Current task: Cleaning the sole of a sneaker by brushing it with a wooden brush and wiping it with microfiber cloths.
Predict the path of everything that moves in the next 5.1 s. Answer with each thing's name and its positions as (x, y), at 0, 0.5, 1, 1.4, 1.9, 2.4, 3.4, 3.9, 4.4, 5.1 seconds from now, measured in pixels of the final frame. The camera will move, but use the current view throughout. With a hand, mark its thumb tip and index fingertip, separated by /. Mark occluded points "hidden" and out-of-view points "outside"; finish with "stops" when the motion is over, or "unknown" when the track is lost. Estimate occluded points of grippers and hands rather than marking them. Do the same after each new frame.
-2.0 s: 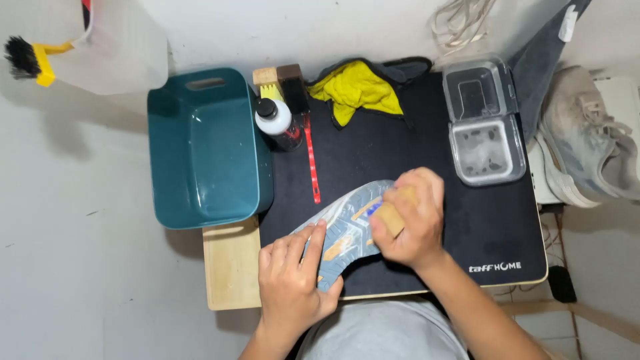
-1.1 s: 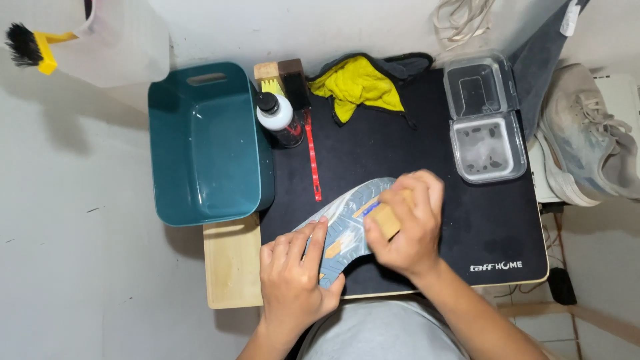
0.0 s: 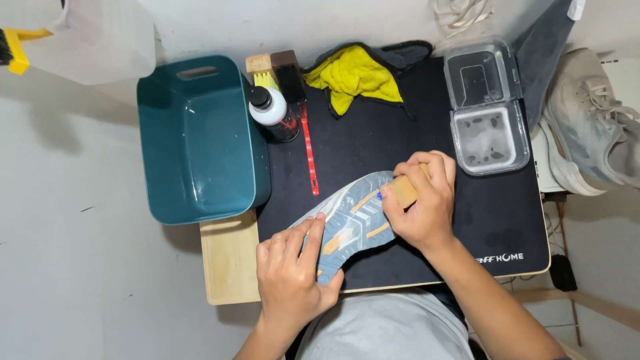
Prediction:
wooden brush with blue bristles: (406, 189) (369, 225) (361, 252) (361, 256) (404, 198) (375, 207) (388, 214) (405, 205) (368, 247) (397, 230)
left hand: (335, 264)/(320, 217) (343, 261)/(323, 216) (332, 267)/(322, 220) (325, 273)/(323, 220) (338, 267)/(321, 221) (336, 265)/(307, 215) (334, 265)/(302, 217) (334, 266)/(303, 219) (340, 266)/(302, 221) (337, 271)/(303, 223)
right hand: (385, 186)/(395, 176) (341, 233)/(355, 209) (334, 275)/(345, 241) (334, 276)/(346, 247) (381, 194)/(391, 180) (350, 212)/(361, 188) (366, 218)/(377, 196) (384, 194)/(394, 184) (338, 249)/(354, 226) (370, 216)/(382, 201)

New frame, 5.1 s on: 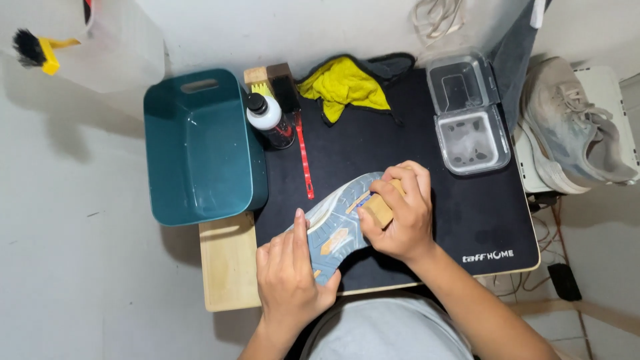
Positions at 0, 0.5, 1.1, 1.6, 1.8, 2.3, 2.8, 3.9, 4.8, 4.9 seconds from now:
sneaker with blue-grey and orange sole: (334, 227) (336, 227) (337, 231) (331, 232) (327, 233) (325, 227) (318, 229) (323, 227) (307, 221) (307, 223)
wooden brush with blue bristles: (382, 206) (483, 230) (497, 231) (479, 215) stops
yellow and grey microfiber cloth: (349, 84) (349, 84) (349, 84) (349, 84) (338, 87) (491, 90) (386, 207) (387, 205) (362, 217) (364, 216)
left hand: (332, 261)/(298, 214) (332, 263)/(310, 220) (333, 266)/(310, 221) (325, 266)/(302, 221) (323, 269)/(299, 224) (323, 267)/(299, 221) (324, 263)/(302, 217) (327, 261)/(302, 211) (324, 254)/(292, 201) (311, 260)/(293, 203)
right hand: (360, 205)/(372, 191) (499, 240)/(471, 212) (486, 238)/(496, 220) (375, 110)/(379, 103) (342, 71)/(373, 60) (559, 54)/(584, 40) (342, 230)/(347, 187) (366, 232)/(361, 218) (345, 257)/(330, 240) (341, 251)/(329, 233)

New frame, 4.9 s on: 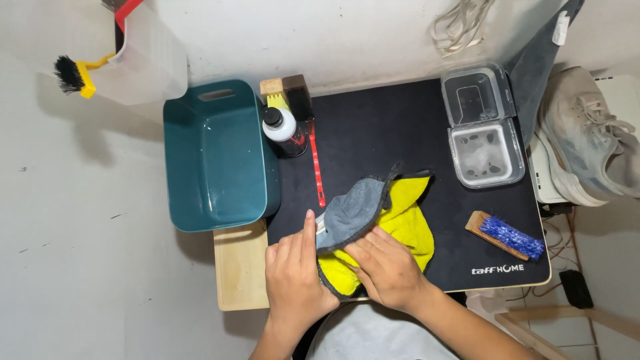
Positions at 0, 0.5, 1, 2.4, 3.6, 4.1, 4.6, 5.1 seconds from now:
sneaker with blue-grey and orange sole: (322, 234) (320, 244) (334, 239) (341, 234) (345, 234) (345, 237) (346, 237) (346, 244)
yellow and grey microfiber cloth: (378, 228) (378, 225) (389, 233) (448, 214) (415, 259) (392, 217) (397, 271) (412, 249)
left hand: (324, 270)/(310, 214) (330, 269)/(301, 214) (337, 269)/(301, 216) (338, 267)/(300, 219) (338, 268)/(302, 218) (340, 268)/(307, 222) (328, 275)/(297, 243) (331, 283)/(294, 265)
right hand: (355, 263)/(343, 245) (372, 267)/(347, 251) (380, 280)/(367, 279) (478, 219)/(501, 203) (425, 260)/(418, 257) (388, 227)/(376, 216) (411, 273)/(393, 268) (411, 242)/(409, 203)

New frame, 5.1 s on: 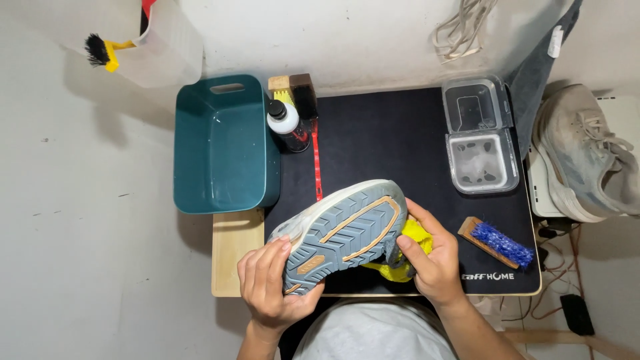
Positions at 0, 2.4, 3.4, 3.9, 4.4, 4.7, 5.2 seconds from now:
sneaker with blue-grey and orange sole: (338, 233) (325, 247) (372, 232) (372, 229) (375, 222) stops
wooden brush with blue bristles: (496, 243) (496, 243) (498, 246) (512, 238) (491, 230) (487, 230) (528, 190)
yellow and grey microfiber cloth: (405, 250) (355, 104) stops
left hand: (320, 270)/(286, 248) (326, 273)/(303, 243) (365, 261)/(346, 226) (365, 255)/(348, 223) (368, 247)/(350, 216) stops

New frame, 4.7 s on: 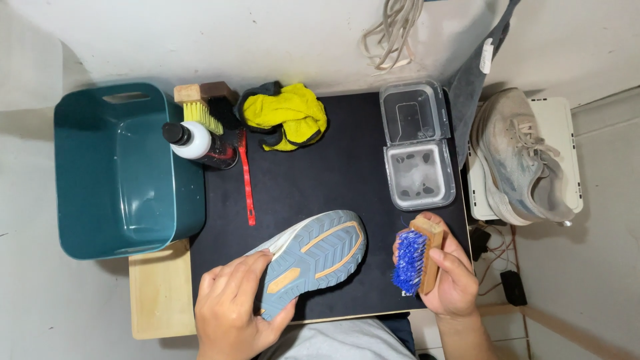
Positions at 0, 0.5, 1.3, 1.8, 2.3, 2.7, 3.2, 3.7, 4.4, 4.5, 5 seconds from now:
sneaker with blue-grey and orange sole: (298, 260) (298, 264) (291, 268) (289, 270) (288, 270) (288, 270) (289, 269) (289, 273) (281, 276) (280, 274) (241, 272)
wooden brush with blue bristles: (417, 257) (455, 216) (416, 169) (432, 169) (434, 174) (433, 172) (437, 174) (438, 175) (316, 244) (316, 236) (264, 283)
left hand: (293, 292)/(268, 259) (292, 292)/(269, 260) (286, 299)/(263, 263) (285, 299)/(261, 263) (284, 299)/(261, 264) (283, 301)/(262, 265) (284, 299)/(263, 264) (291, 304)/(261, 265) (289, 306)/(264, 269) (288, 305)/(265, 268) (266, 308)/(246, 277)
right hand: (435, 253)/(419, 223) (461, 217)/(477, 182) (409, 179)/(416, 147) (426, 177)/(445, 141) (426, 184)/(456, 157) (426, 189)/(457, 166) (430, 190)/(460, 169) (440, 186)/(461, 158) (297, 250)/(312, 228) (299, 241)/(313, 225) (244, 282)/(262, 260)

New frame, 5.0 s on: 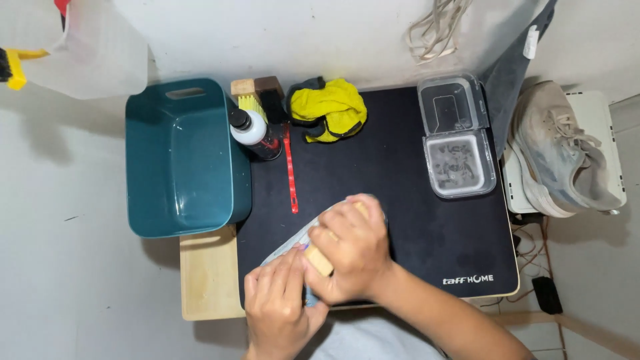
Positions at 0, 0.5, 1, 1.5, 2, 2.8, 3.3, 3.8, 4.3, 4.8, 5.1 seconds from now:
sneaker with blue-grey and orange sole: (298, 245) (307, 253) (317, 248) (313, 249) (303, 238) (308, 231) (309, 253) (315, 248) (311, 247) (310, 252) (308, 240)
wooden brush with blue bristles: (326, 250) (336, 237) (364, 202) (357, 201) (308, 263) (310, 269) (344, 242) (366, 203) (331, 262) (331, 273) (309, 285)
left hand: (323, 279)/(303, 250) (330, 278)/(301, 249) (331, 283)/(294, 249) (320, 285)/(291, 257) (313, 291)/(289, 258) (307, 289)/(292, 260) (320, 286)/(291, 259) (323, 284)/(291, 260) (319, 292)/(292, 263) (315, 298)/(293, 266) (306, 301)/(291, 268)
right hand: (308, 248)/(321, 231) (318, 239)/(326, 223) (346, 201)/(356, 189) (339, 214)/(349, 195) (298, 273)/(306, 237) (301, 275)/(307, 247) (329, 247)/(333, 224) (341, 213)/(351, 201) (316, 262)/(327, 240) (315, 278)/(321, 254) (301, 280)/(308, 255)

